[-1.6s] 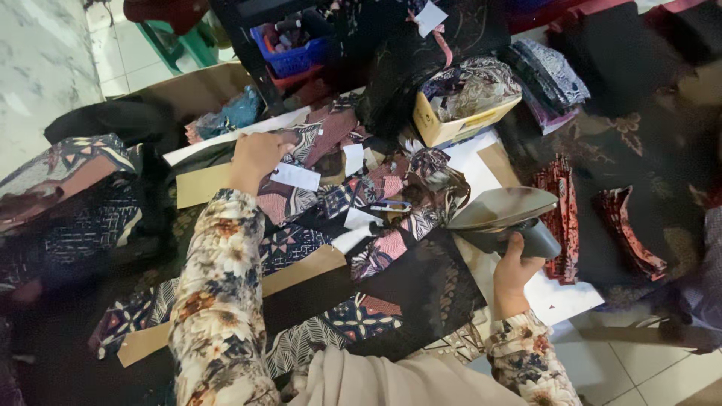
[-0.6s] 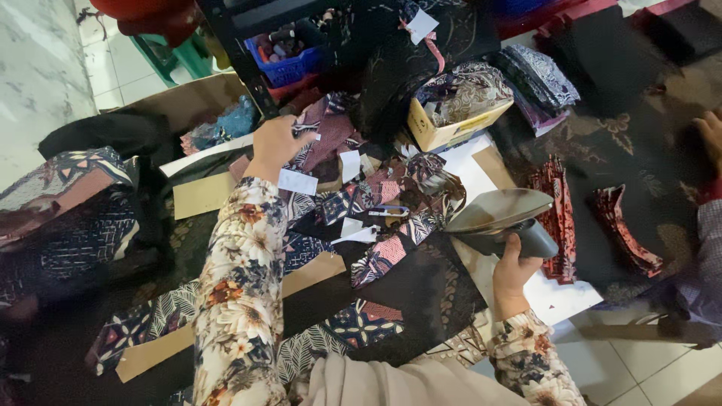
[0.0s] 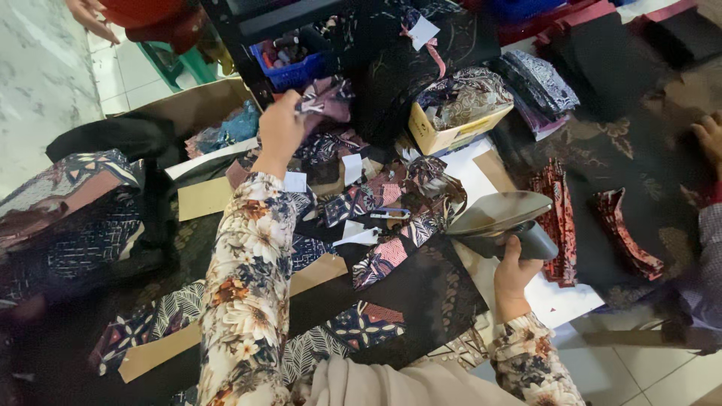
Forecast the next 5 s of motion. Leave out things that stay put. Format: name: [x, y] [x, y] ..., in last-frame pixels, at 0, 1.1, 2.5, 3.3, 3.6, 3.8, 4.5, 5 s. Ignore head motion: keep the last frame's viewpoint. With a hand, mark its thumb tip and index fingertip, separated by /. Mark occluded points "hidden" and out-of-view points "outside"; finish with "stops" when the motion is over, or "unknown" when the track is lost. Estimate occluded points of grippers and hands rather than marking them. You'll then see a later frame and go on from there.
clothes iron: [503, 222] [498, 230] [492, 240] stops
stack of large batik fabric pieces: [322, 107] [233, 327] [245, 349] [251, 351] [249, 352] [249, 352] [245, 337] [243, 338]
left hand: [303, 111]/[299, 103] [177, 326]/[185, 318] [209, 366]/[212, 355] [200, 384]/[174, 362] [211, 390]/[204, 379] [237, 384]/[220, 365] [241, 377]/[226, 365] [257, 374]/[246, 361]
right hand: [513, 237]/[513, 234] [504, 238]/[509, 237] [624, 236]/[648, 229] [613, 205]/[659, 191] [634, 197]/[692, 176] [650, 191]/[719, 171] [635, 192]/[674, 167] [655, 228]/[692, 202]

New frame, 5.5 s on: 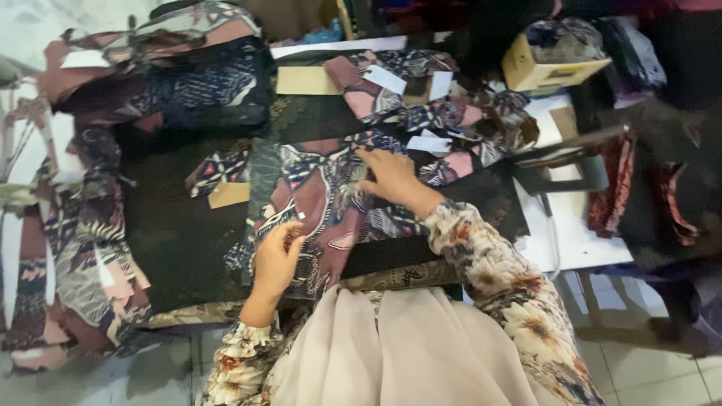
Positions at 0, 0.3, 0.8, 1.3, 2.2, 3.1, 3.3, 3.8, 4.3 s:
stack of large batik fabric pieces: [314, 205] [309, 207] [257, 227] [228, 180] [286, 206] [256, 211] [251, 220] [223, 217] [271, 214]
small maroon batik piece: hidden hidden hidden hidden hidden [206, 201] [197, 203] [194, 211] [296, 202]
left hand: [302, 238]/[298, 226] [319, 260]/[307, 240] [287, 206]/[284, 170] [228, 242]/[227, 236] [316, 242]/[310, 225] [202, 232]/[218, 218] [188, 238]/[207, 222] [172, 254]/[180, 227] [276, 226]/[258, 201]
right hand: [361, 186]/[361, 153] [361, 189]/[361, 169] [303, 224]/[276, 189] [337, 228]/[312, 211] [373, 201]/[352, 198] [354, 229]/[332, 230] [319, 263]/[299, 258] [242, 262]/[234, 217] [325, 215]/[315, 205]

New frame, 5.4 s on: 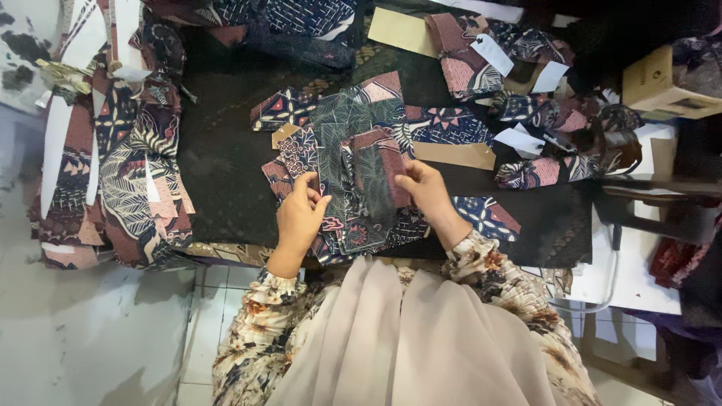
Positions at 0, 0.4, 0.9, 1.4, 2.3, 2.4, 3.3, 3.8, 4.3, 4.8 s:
small maroon batik piece: [380, 167] [393, 168] [387, 163] [429, 162] stops
small dark green leaf-print piece: hidden [346, 174] [346, 174] [346, 174] [282, 177] [260, 181] [314, 182] [335, 215] [327, 199] [328, 197]
small navy and pink batik piece: hidden hidden hidden hidden [342, 157] [344, 161] [435, 226] [442, 226] [450, 227] [456, 227]
black fabric stack with red edges: hidden hidden hidden hidden hidden hidden hidden [718, 262] [718, 262] [640, 259]
left hand: [329, 199]/[314, 175] [327, 196]/[319, 170] [336, 192]/[326, 185] [337, 195]/[321, 159] [291, 182]/[260, 152] [267, 190]/[231, 160] [313, 195]/[298, 156] [332, 212]/[326, 188] [314, 187]/[312, 169] [309, 186]/[307, 160]
right hand: [398, 177]/[396, 170] [400, 161]/[400, 154] [402, 170]/[401, 161] [376, 176]/[376, 160] [354, 191]/[351, 170] [362, 217]/[351, 193] [411, 166]/[410, 163] [365, 182]/[371, 168] [447, 189]/[478, 144] [598, 270]/[641, 257]

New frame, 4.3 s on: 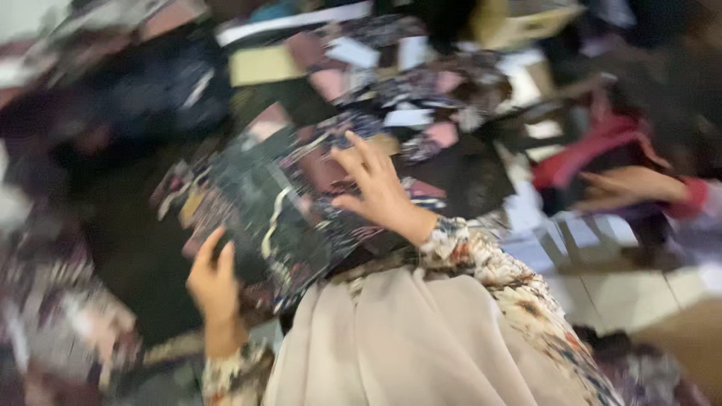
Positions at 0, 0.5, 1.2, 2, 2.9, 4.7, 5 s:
small dark green leaf-print piece: [239, 257] [230, 259] [219, 259] [205, 255] [197, 253] [182, 247] [184, 245]
black fabric stack with red edges: [592, 169] [542, 189] [551, 188] [398, 122] hidden hidden hidden
left hand: [227, 250]/[218, 234] [214, 254]/[202, 230] [207, 253]/[193, 237] [208, 253]/[179, 239] [214, 258]/[201, 245] [204, 257]/[199, 245] [200, 257]/[192, 245]
right hand: [338, 204]/[342, 156] [513, 214]/[540, 188] [556, 193]/[559, 185] [453, 102]/[446, 72] outside unknown

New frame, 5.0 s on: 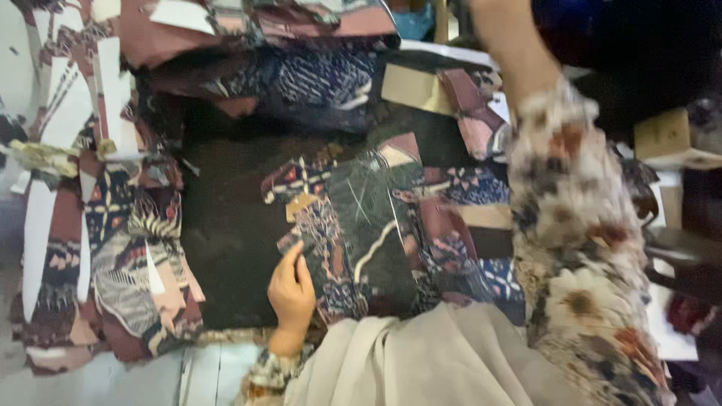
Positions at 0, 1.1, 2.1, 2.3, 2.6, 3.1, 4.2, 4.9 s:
small maroon batik piece: [444, 226] [444, 226] [444, 226] [444, 226] [444, 226] [444, 226] [460, 265] [479, 260]
small dark green leaf-print piece: [296, 244] [338, 312] [322, 273] [322, 273] [322, 273] [322, 273] [322, 273] [308, 269]
small navy and pink batik piece: [460, 276] [460, 276] [447, 259] [450, 263] [455, 276] [573, 285] [567, 285] [567, 285]
left hand: [300, 257]/[298, 243] [326, 284]/[298, 253] [457, 302]/[456, 286] [456, 308]/[455, 284] [450, 318]/[448, 302] [431, 268]/[427, 248] [451, 280]/[449, 251] [292, 248]/[275, 239]
right hand: [461, 9]/outside [410, 306]/[409, 297] [484, 252]/[480, 245] [483, 258]/[482, 243] [488, 295]/[485, 279] [590, 268]/[594, 250] [487, 269]/[489, 261] [491, 268]/[488, 248]

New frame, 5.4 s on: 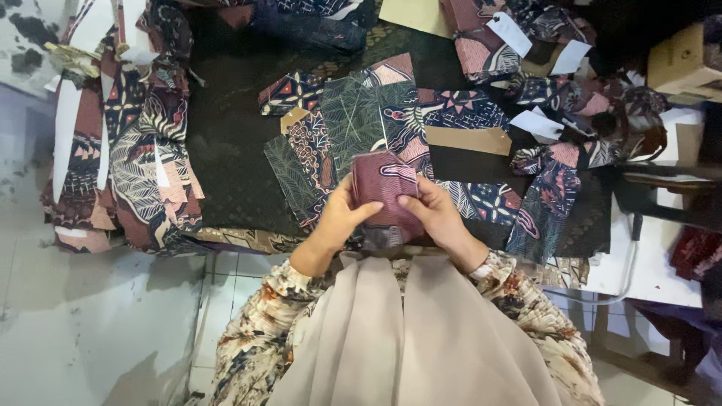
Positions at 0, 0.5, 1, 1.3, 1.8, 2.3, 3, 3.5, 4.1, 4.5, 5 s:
stack of large batik fabric pieces: [359, 138] [359, 138] [359, 138] [359, 138] [359, 138] [359, 138] [359, 138] [359, 138] [359, 138] [363, 150] [348, 155]
small maroon batik piece: [386, 194] [200, 198] [204, 223] [194, 191] [234, 137] [329, 190] [302, 172] [329, 201] [255, 172] stops
small dark green leaf-print piece: [291, 178] [291, 178] [288, 188] [286, 187] [303, 198] [311, 181] [278, 175] [333, 195] [445, 184] [463, 184] [429, 177]
left hand: [380, 204]/[373, 173] [191, 202]/[180, 175] [198, 224]/[191, 201] [193, 191]/[181, 171] [232, 129]/[227, 117] [305, 171]/[311, 151] [281, 168]/[279, 149] [325, 194]/[324, 176] [244, 155]/[228, 140] [361, 167]/[341, 157] [330, 168]/[322, 148]
right hand: [400, 199]/[392, 181] [322, 201]/[319, 179] [276, 154]/[267, 144] [271, 158]/[263, 153] [320, 185]/[302, 174] [312, 150]/[311, 138] [358, 198]/[360, 177] [330, 179]/[332, 164] [456, 167]/[452, 163] [476, 171]/[473, 164] [430, 160]/[422, 155]

